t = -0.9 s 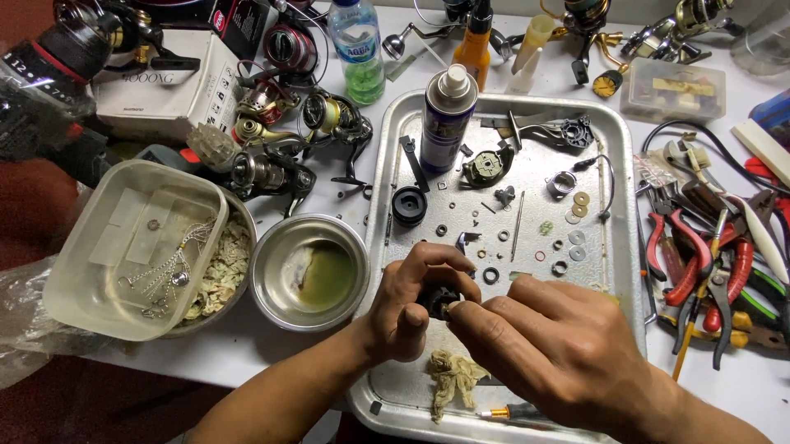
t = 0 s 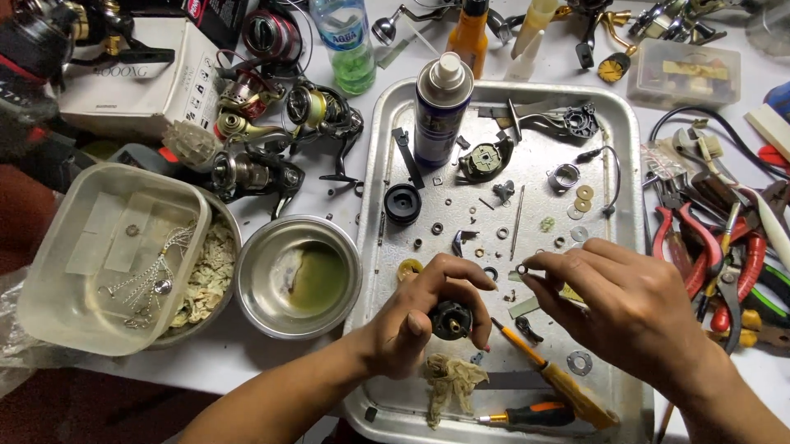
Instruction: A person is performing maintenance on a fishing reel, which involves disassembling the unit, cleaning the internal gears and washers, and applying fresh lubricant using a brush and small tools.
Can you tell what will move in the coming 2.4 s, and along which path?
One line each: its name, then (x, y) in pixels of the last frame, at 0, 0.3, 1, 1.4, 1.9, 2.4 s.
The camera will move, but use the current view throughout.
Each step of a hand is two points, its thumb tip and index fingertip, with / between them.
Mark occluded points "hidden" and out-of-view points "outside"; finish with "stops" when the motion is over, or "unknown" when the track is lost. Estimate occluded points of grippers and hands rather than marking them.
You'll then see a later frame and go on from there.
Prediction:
black fishing reel body with brass shaft: (451, 321) (464, 315) (467, 320) (469, 324) (468, 328) (458, 335)
left hand: (420, 323)/(487, 289) (443, 308)/(500, 294) (448, 316)/(507, 301) (449, 325)/(510, 305) (449, 323)/(509, 306) (465, 320)/(504, 310)

